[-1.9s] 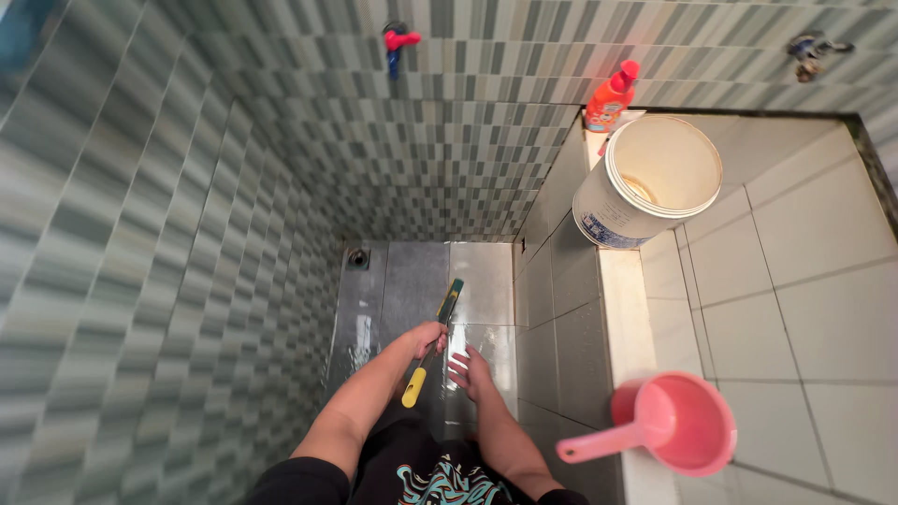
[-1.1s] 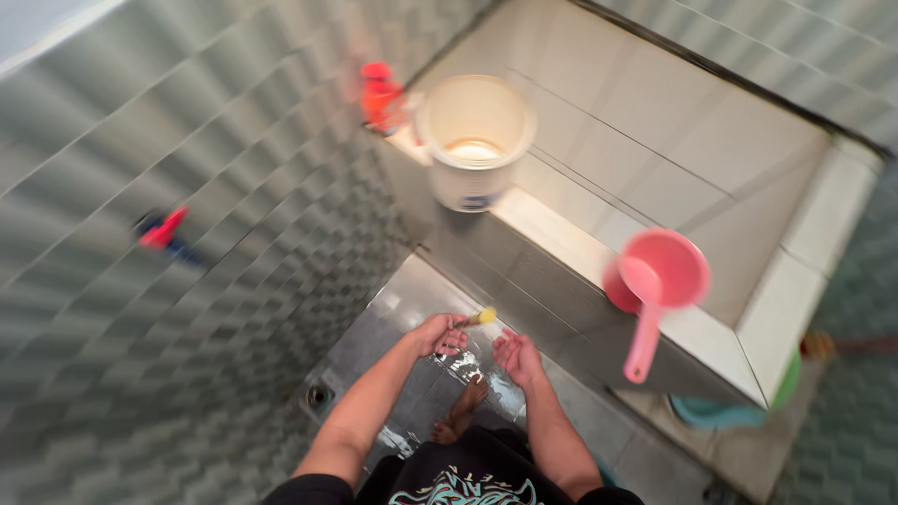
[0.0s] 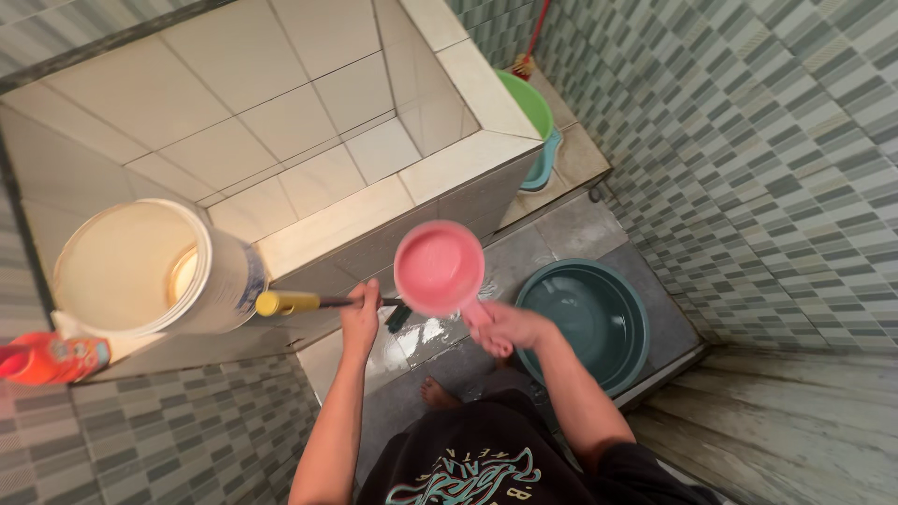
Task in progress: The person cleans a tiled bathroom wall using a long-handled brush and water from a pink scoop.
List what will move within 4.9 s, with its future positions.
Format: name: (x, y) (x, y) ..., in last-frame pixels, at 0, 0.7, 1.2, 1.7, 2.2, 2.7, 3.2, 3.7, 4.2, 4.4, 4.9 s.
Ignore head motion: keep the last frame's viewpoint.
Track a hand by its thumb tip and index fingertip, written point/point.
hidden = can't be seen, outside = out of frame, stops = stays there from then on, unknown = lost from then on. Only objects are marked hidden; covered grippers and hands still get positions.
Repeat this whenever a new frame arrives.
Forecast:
long-handled green and yellow brush: (351, 302) (420, 284) (444, 308) (432, 321) (440, 319) (494, 313) (499, 306) (540, 268) (588, 269) (592, 301) (554, 390)
pink plastic water scoop: (441, 271) (444, 260) (456, 277) (446, 277) (457, 276) (490, 275) (479, 256) (537, 221) (614, 178) (628, 167) (602, 269)
left hand: (373, 281)/(374, 304) (434, 271)/(435, 291) (452, 292)/(456, 310) (442, 305)/(447, 321) (453, 305)/(455, 317) (508, 301)/(505, 312) (522, 298)/(520, 289) (552, 270)/(553, 258) (618, 254)/(634, 216) (621, 225)/(625, 210) (585, 279)/(585, 285)
right hand: (475, 337)/(472, 327) (466, 288)/(472, 291) (484, 296)/(481, 296) (470, 294)/(472, 299) (484, 300)/(486, 304) (516, 299)/(514, 303) (514, 279)/(503, 294) (546, 276)/(518, 301) (577, 249)/(580, 255) (583, 277)/(585, 284) (556, 373)/(550, 382)

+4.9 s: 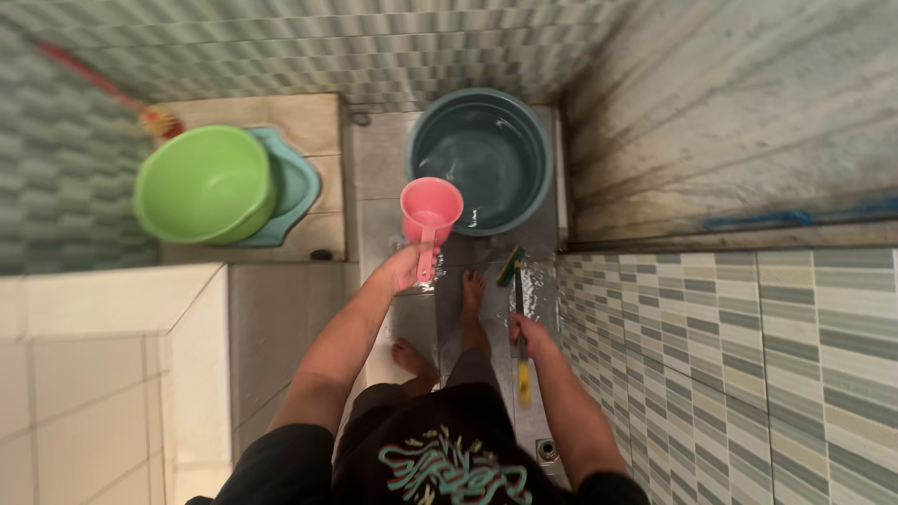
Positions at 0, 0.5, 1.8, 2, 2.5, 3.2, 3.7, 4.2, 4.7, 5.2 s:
long-handled green and yellow brush: (521, 320) (535, 301) (548, 307) (552, 304) (542, 307) (520, 457) (490, 500) outside (486, 489) (476, 481)
pink plastic water scoop: (431, 210) (455, 184) (489, 163) (486, 151) (542, 180) (577, 371) (605, 498) outside outside outside
left hand: (431, 242)/(437, 242) (464, 212)/(454, 213) (493, 181)/(481, 200) (495, 166)/(480, 177) (515, 189)/(502, 202) (559, 348)/(536, 338) (587, 468)/(569, 453) outside outside/(587, 495) outside
right hand: (507, 306)/(512, 319) (527, 319)/(524, 316) (542, 311)/(543, 324) (545, 306)/(547, 319) (548, 303)/(545, 308) (533, 463)/(531, 468) outside (457, 476)/(454, 478) (469, 456)/(464, 432) (455, 450)/(444, 427)

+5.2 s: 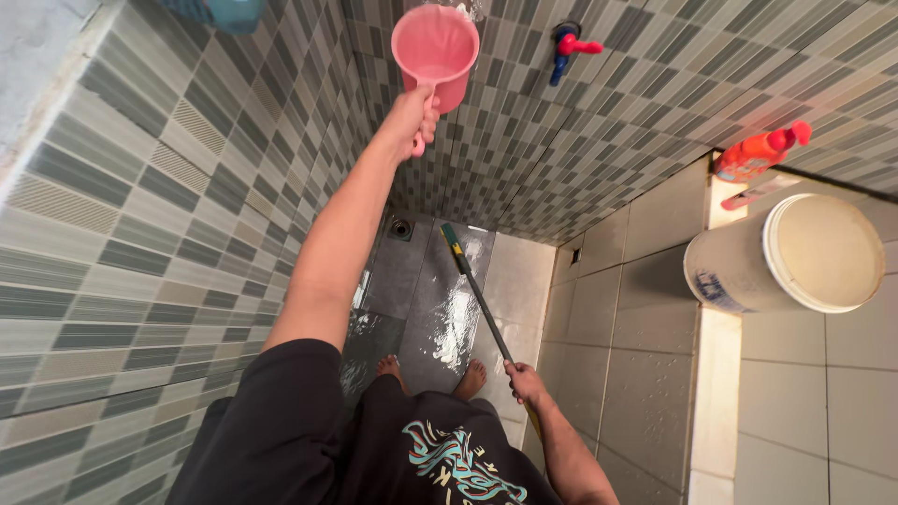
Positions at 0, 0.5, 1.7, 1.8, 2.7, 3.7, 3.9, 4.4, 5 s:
long-handled green and yellow brush: (490, 318) (504, 285) (440, 201) (425, 176) (403, 115) (394, 106) (409, 153) (446, 127) (447, 131)
pink plastic water scoop: (434, 53) (410, 233) (383, 244) (381, 244) (364, 237) (367, 242) (366, 244) (363, 240) (371, 237)
left hand: (428, 89)/(433, 104) (409, 262)/(419, 274) (387, 283)/(395, 293) (383, 283)/(392, 295) (362, 274)/(371, 289) (366, 280)/(374, 294) (367, 282)/(375, 296) (363, 277)/(370, 291) (370, 272)/(377, 287)
right hand: (500, 355)/(503, 373) (520, 331)/(527, 326) (462, 250)/(463, 267) (450, 238)/(450, 254) (420, 199)/(421, 209) (413, 193)/(414, 206) (424, 220)/(425, 233) (443, 206)/(441, 223) (451, 203)/(451, 218)

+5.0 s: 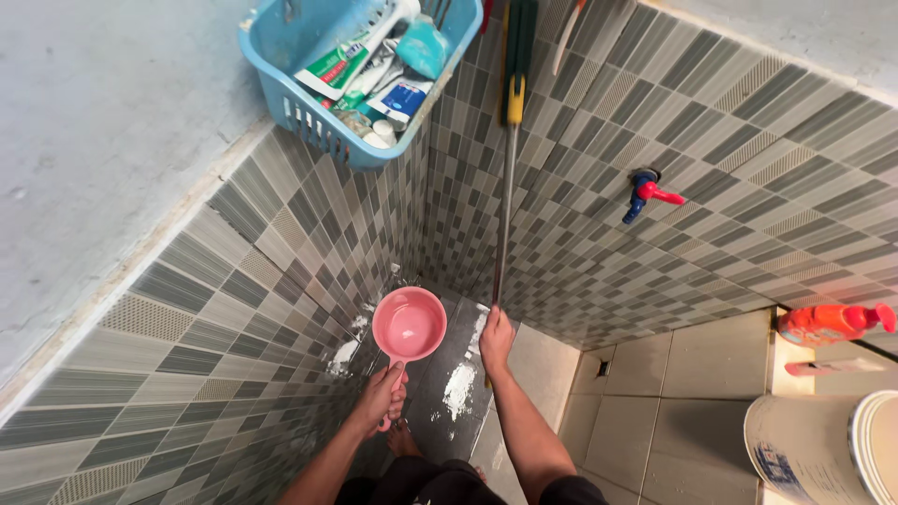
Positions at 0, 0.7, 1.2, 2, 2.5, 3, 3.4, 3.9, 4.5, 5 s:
long-handled green and yellow brush: (504, 231) (496, 224) (500, 232) (477, 227) (495, 249) (498, 258) (554, 282) (559, 289) (551, 300) (540, 266)
pink plastic water scoop: (408, 325) (417, 333) (421, 344) (418, 347) (422, 338) (428, 311) (435, 328) (423, 381) (422, 389) (420, 355)
left hand: (400, 363)/(403, 381) (409, 374)/(412, 391) (412, 386)/(417, 404) (411, 390)/(417, 407) (414, 378)/(418, 396) (423, 349)/(427, 364) (431, 368)/(438, 383) (423, 423)/(433, 436) (422, 438)/(430, 454) (413, 404)/(417, 421)
right hand: (495, 303)/(491, 317) (482, 302)/(476, 320) (495, 307)/(489, 323) (482, 300)/(479, 313) (500, 321)/(498, 334) (519, 337)/(521, 342) (556, 355)/(554, 367) (561, 356)/(556, 371) (542, 365)/(532, 382) (531, 337)/(522, 353)

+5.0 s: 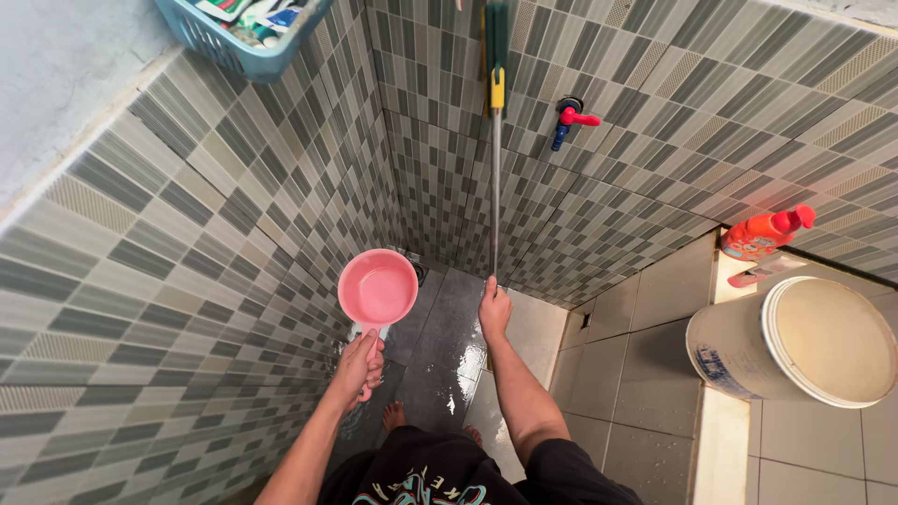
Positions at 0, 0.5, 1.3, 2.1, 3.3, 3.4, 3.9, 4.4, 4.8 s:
long-handled green and yellow brush: (495, 210) (509, 200) (466, 231) (510, 226) (482, 229) (483, 239) (483, 242) (505, 238) (519, 237)
pink plastic water scoop: (377, 289) (383, 269) (377, 265) (390, 267) (385, 271) (386, 275) (401, 281) (400, 278) (388, 294)
left hand: (373, 332)/(379, 348) (372, 309)/(376, 325) (365, 302)/(369, 319) (378, 306)/(381, 323) (390, 308)/(398, 324) (392, 311)/(400, 326) (405, 319)/(414, 333) (396, 318)/(403, 334) (379, 334)/(385, 350)
right hand: (491, 276)/(487, 295) (499, 266)/(494, 285) (454, 287)/(447, 308) (517, 283)/(522, 302) (513, 284)/(522, 301) (517, 286)/(528, 301) (515, 289)/(524, 305) (532, 294)/(540, 313) (518, 301)/(516, 319)

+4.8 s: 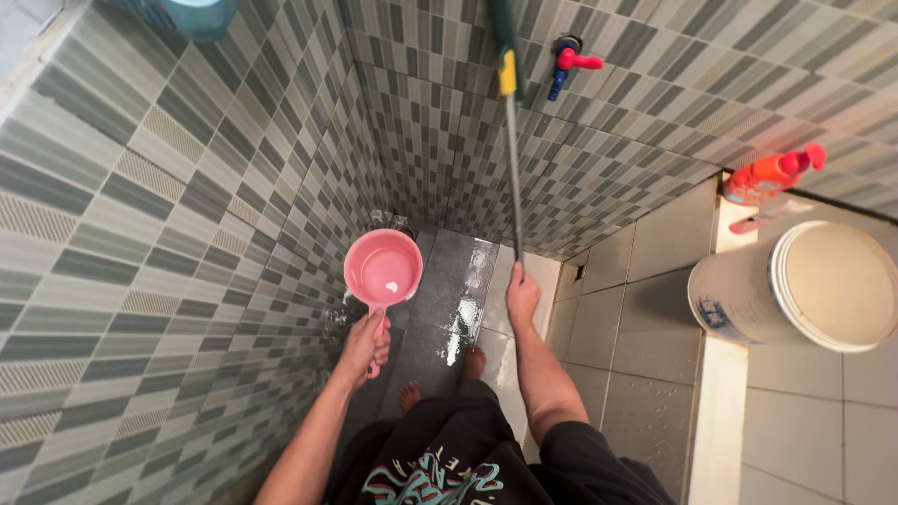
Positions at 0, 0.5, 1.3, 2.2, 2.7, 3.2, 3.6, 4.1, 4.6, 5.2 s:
long-handled green and yellow brush: (515, 196) (496, 216) (535, 264) (546, 248) (535, 245) (531, 248) (505, 243) (475, 226) (478, 219) (506, 252)
pink plastic water scoop: (383, 269) (390, 282) (407, 294) (413, 299) (413, 300) (415, 297) (411, 299) (403, 305) (403, 285) (439, 145)
left hand: (378, 311)/(386, 327) (382, 322)/(386, 338) (396, 332)/(398, 349) (401, 339)/(402, 356) (400, 340)/(403, 356) (403, 335)/(404, 352) (401, 338)/(403, 355) (398, 342)/(403, 358) (403, 314)/(412, 326) (441, 182)/(444, 192)
right hand: (517, 264)/(516, 282) (499, 279)/(496, 300) (530, 324)/(525, 344) (530, 309)/(523, 329) (535, 306)/(533, 325) (534, 310)/(533, 330) (524, 297)/(532, 317) (503, 272)/(515, 288) (514, 267)/(526, 284) (525, 277)/(539, 291)

